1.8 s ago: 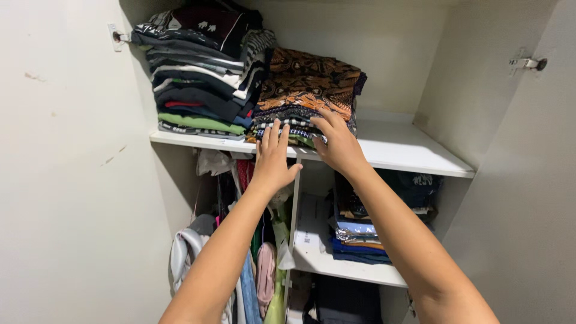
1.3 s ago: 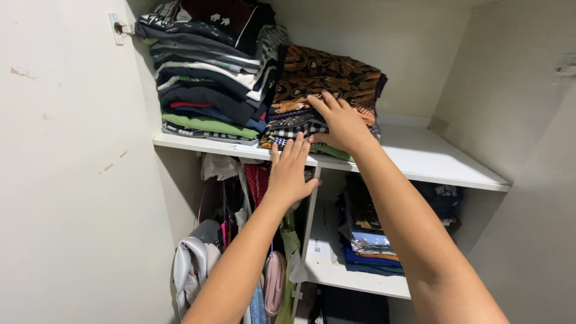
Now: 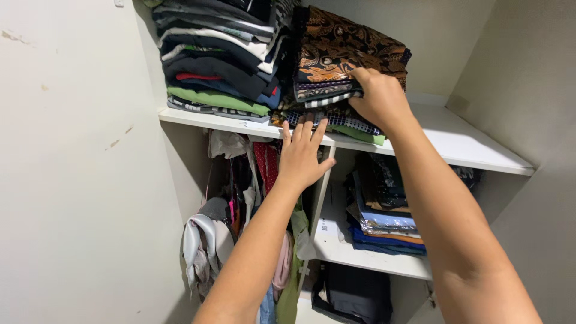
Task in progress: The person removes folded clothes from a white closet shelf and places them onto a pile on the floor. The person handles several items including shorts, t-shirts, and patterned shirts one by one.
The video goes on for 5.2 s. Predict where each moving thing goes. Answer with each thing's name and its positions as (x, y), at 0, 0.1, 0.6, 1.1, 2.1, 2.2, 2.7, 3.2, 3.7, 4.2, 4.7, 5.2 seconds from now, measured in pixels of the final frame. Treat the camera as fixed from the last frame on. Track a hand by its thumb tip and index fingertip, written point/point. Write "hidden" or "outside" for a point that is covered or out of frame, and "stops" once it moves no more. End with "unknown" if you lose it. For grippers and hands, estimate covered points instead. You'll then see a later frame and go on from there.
stack of folded shirts with orange batik shirt on top: (347, 59) (352, 59) (369, 77) (373, 123) (377, 163) (376, 169) (368, 225) outside outside hidden hidden hidden
left hand: (333, 163)/(323, 118) (332, 162)/(320, 123) (298, 109)/(316, 117) (332, 101)/(285, 103) (325, 111)/(316, 121) (324, 117)/(319, 122) (322, 195)/(308, 200) outside outside unknown
right hand: (353, 100)/(355, 75) (361, 104)/(361, 76) (378, 139)/(378, 103) (393, 199)/(381, 164) (452, 111)/(416, 128) (460, 115)/(417, 134) (417, 175)/(421, 154) (372, 244)/(381, 206) outside outside unknown

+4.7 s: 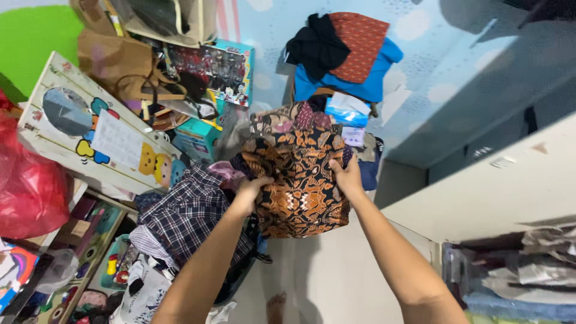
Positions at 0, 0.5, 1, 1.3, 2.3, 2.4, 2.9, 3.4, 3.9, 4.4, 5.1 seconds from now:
stack of folded shirts with orange batik shirt on top: (299, 178) (266, 180) (259, 193) (259, 194) (266, 206) (266, 206) (266, 206) hidden hidden hidden hidden
left hand: (270, 179)/(272, 179) (249, 191)/(250, 194) (249, 194)/(231, 201) (251, 198)/(233, 206) (323, 182)/(319, 183) (338, 185)/(331, 184) (443, 207)/(424, 191) outside outside outside outside
right hand: (331, 161)/(339, 151) (292, 169)/(296, 160) (285, 179)/(292, 163) (283, 188)/(286, 173) (336, 179)/(341, 157) (351, 179)/(358, 157) (462, 198)/(472, 173) outside outside unknown

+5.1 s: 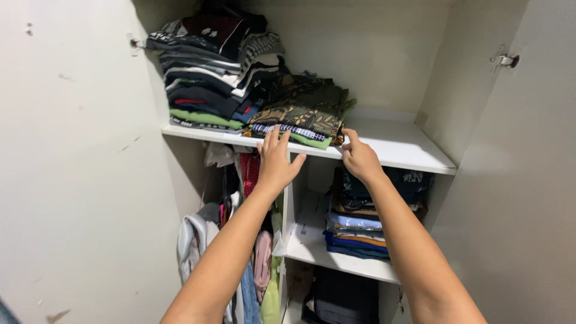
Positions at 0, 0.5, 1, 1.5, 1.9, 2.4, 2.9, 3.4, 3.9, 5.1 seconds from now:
stack of folded shirts with green batik shirt on top: (299, 110) (299, 110) (299, 110) (299, 110) (300, 103) (301, 106) (303, 111) (298, 134) (302, 140) (296, 157)
left hand: (304, 156)/(288, 131) (329, 141)/(322, 109) (316, 139)/(319, 109) (297, 126)/(307, 115) (307, 120)/(316, 109) (323, 127)/(329, 124) (317, 140)/(328, 135) (319, 178)/(336, 161) (261, 139)/(234, 136) (267, 180)/(261, 159)
right hand: (349, 152)/(345, 130) (355, 140)/(349, 118) (353, 140)/(347, 121) (352, 141)/(346, 122) (345, 140)/(347, 122) (339, 148)/(349, 120) (349, 150)/(361, 120) (329, 148)/(362, 146) (326, 161)/(357, 152) (320, 184)/(347, 141)

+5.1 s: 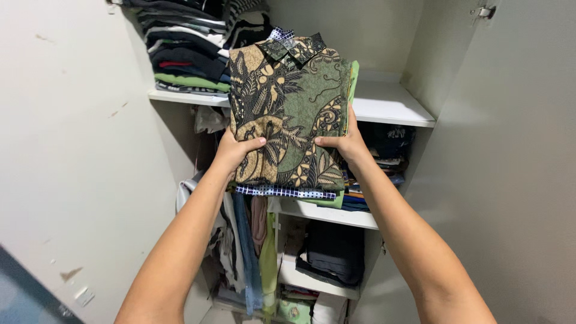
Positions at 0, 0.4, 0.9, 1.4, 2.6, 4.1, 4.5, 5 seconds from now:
stack of folded shirts with green batik shirt on top: (290, 119) (261, 156) (157, 318) outside outside outside outside outside
left hand: (264, 141)/(256, 120) (233, 187)/(217, 166) outside/(95, 312) outside outside outside outside outside
right hand: (316, 142)/(341, 98) (297, 180)/(316, 125) (213, 296)/(210, 224) outside outside outside outside outside

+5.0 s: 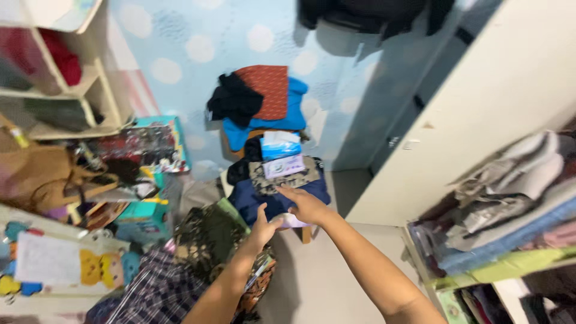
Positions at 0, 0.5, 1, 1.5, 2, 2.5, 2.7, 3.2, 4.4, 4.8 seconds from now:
left hand: (280, 220)/(264, 204) (353, 208)/(337, 187) (465, 194)/(446, 163) outside/(566, 144) outside outside outside outside outside outside
right hand: (291, 212)/(276, 188) (371, 198)/(363, 168) (510, 193)/(517, 160) outside outside outside outside outside outside outside

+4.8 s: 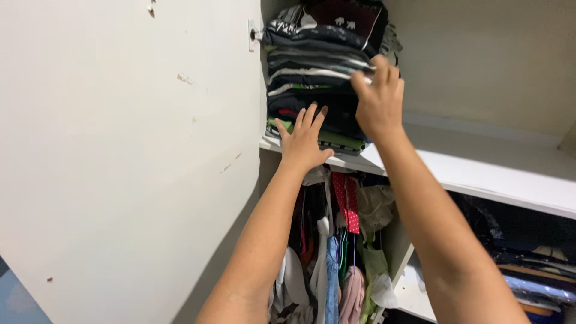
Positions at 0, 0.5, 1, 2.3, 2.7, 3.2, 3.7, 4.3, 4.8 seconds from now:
stack of folded T-shirts with black space-print shirt on top: (326, 45) (326, 45) (329, 48) (399, 82) (396, 98) (384, 147) (373, 138) (402, 165) (392, 175)
left hand: (332, 156)/(325, 108) (335, 160)/(320, 105) (334, 161)/(320, 108) (337, 93)/(297, 102) (359, 92)/(294, 104) (355, 136)/(294, 141) (360, 138)/(290, 140) (381, 168)/(322, 167) (370, 187)/(345, 173)
right hand: (369, 92)/(357, 80) (343, 80)/(339, 74) (360, 81)/(342, 63) (433, 143)/(424, 123) (434, 180)/(419, 162) (438, 240)/(425, 235) (464, 228)/(464, 226) (470, 153)/(466, 156) (453, 170)/(461, 163)

